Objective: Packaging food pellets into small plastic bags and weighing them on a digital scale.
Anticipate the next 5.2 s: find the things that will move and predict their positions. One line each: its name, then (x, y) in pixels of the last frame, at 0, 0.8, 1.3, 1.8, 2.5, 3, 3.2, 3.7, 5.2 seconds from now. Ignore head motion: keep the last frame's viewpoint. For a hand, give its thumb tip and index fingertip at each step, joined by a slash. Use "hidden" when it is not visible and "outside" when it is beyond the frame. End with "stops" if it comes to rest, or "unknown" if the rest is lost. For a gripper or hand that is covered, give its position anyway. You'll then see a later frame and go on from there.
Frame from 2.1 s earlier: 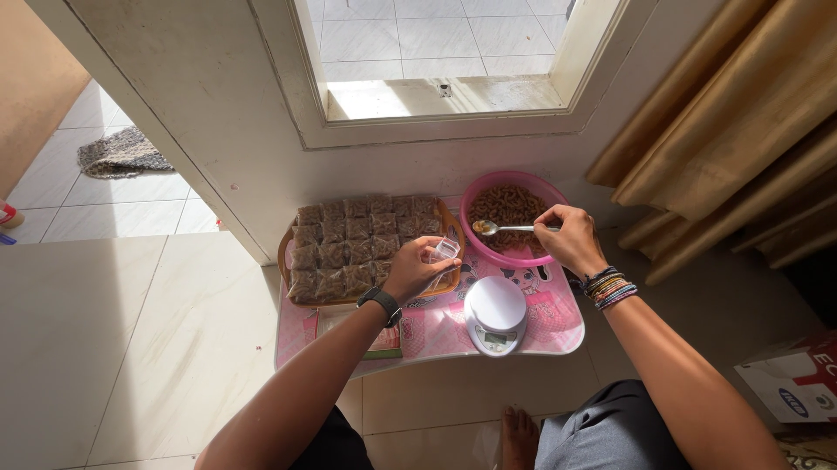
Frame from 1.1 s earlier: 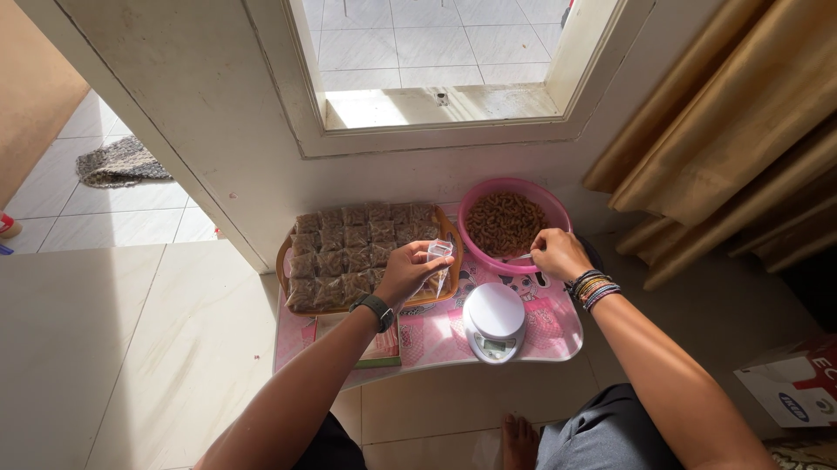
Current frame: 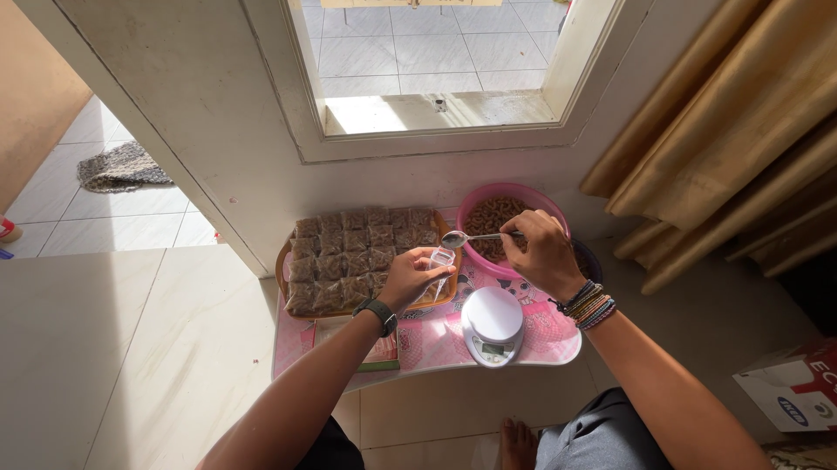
metal spoon: (481, 236) (510, 254) (519, 241) (480, 236) (537, 250) (537, 255) (533, 260) (534, 232) (476, 246)
small clear zip bag: (441, 262) (438, 259) (438, 259) (441, 262) (434, 255) (430, 252) (427, 248) (433, 249) (436, 256)
left hand: (456, 269)/(443, 251) (452, 264)/(439, 250) (453, 265)/(440, 248) (456, 269)/(443, 251) (444, 267)/(441, 255) (439, 274)/(441, 246) (441, 274)/(441, 241) (443, 262)/(442, 255) (448, 267)/(443, 268)
right hand: (508, 238)/(504, 235) (529, 254)/(525, 253) (550, 242)/(545, 240) (510, 237)/(505, 234) (559, 248)/(555, 249) (555, 256)/(555, 259) (556, 256)/(557, 257) (562, 229)/(559, 230) (511, 243)/(504, 244)

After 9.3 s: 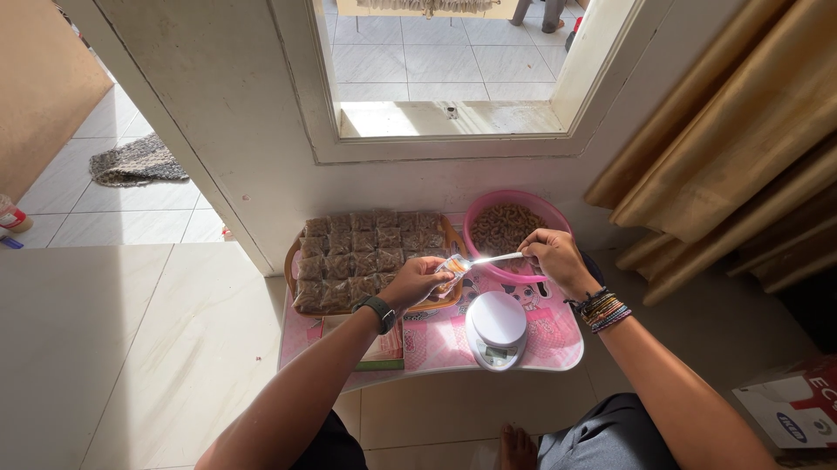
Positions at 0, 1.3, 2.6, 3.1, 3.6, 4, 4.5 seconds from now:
metal spoon: (494, 258) (547, 262) (554, 263) stops
small clear zip bag: (451, 272) (438, 254) (469, 281) (471, 283) (474, 281) (503, 304) (504, 309)
left hand: (454, 278)/(454, 267) (453, 281)/(450, 258) (475, 303)/(474, 292) (474, 305)/(474, 294) (471, 306)/(473, 288) (456, 293)/(452, 270) (447, 294)/(447, 276)
right hand: (528, 249)/(521, 250) (570, 260)/(569, 263) (481, 279)/(477, 273) (483, 279)/(477, 274) (485, 275)/(481, 271) (520, 290)/(507, 284) (523, 300)/(514, 288)

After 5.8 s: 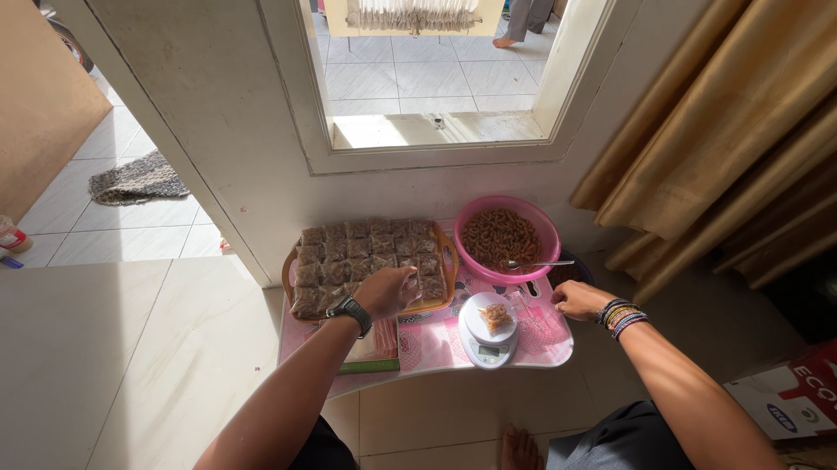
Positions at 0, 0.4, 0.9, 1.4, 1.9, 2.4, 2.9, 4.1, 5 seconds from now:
left hand: (415, 296)/(414, 271) (413, 299)/(416, 279) (412, 302)/(416, 284) stops
right hand: (557, 308)/(554, 307) (556, 308)/(554, 309) (556, 311)/(554, 309) (556, 312)/(554, 307) (551, 313)/(550, 307) (550, 313)/(549, 306) (550, 313)/(548, 306) (552, 311)/(549, 307) (536, 325)/(530, 310)

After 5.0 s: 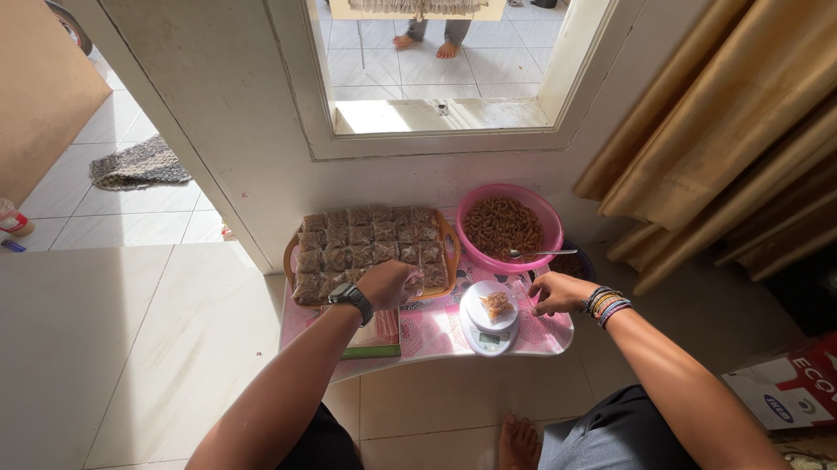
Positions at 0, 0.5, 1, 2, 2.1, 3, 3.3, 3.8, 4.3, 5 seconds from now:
small clear zip bag: (497, 304) (497, 304) (497, 304) (497, 304) (497, 304) (497, 304) (497, 304) (492, 294) (457, 268) (454, 257)
left hand: (415, 294)/(420, 278) (416, 292)/(419, 276) (415, 293)/(419, 276) (414, 291)/(418, 276) (414, 292)/(418, 275) (413, 292)/(419, 277) (415, 291)/(419, 277) (424, 291)/(427, 275) (467, 278)/(465, 277) (466, 262)/(449, 276)
right hand: (537, 315)/(531, 299) (534, 313)/(531, 299) (544, 311)/(539, 299) (548, 309)/(544, 294) (549, 308)/(544, 294) (549, 314)/(543, 294) (534, 315)/(532, 301) (516, 286)/(516, 288) (474, 259)/(469, 258) (471, 252)/(471, 246)

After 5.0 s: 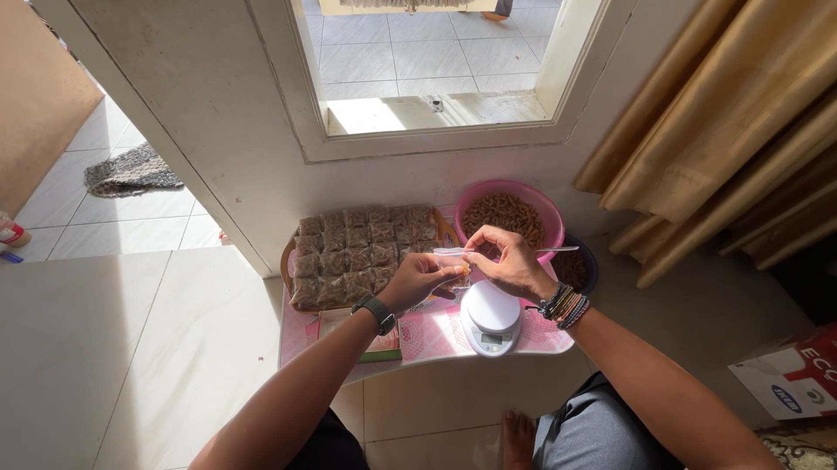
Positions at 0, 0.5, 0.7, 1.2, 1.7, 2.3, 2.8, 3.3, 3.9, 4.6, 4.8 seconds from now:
small clear zip bag: (452, 262) (456, 266) (458, 268) (459, 269) (458, 263) (452, 265) (449, 250) (392, 226) (397, 224) (413, 216) (410, 218)
left hand: (465, 268)/(448, 283) (469, 275)/(459, 286) (470, 276)/(459, 289) (470, 283)/(468, 290) (469, 285)/(470, 274) (458, 284)/(453, 234) (451, 267)/(447, 249) (398, 236)/(386, 223) (402, 234)/(390, 223) (372, 228)/(365, 217) (371, 229)/(365, 218)
right hand: (470, 257)/(469, 252) (464, 262)/(462, 258) (459, 267)/(457, 264) (451, 272)/(448, 265) (464, 252)/(463, 236) (464, 252)/(456, 258) (458, 260)/(458, 233) (474, 249)/(475, 230) (408, 231)/(420, 223) (414, 216)/(415, 209) (410, 216)/(412, 211)

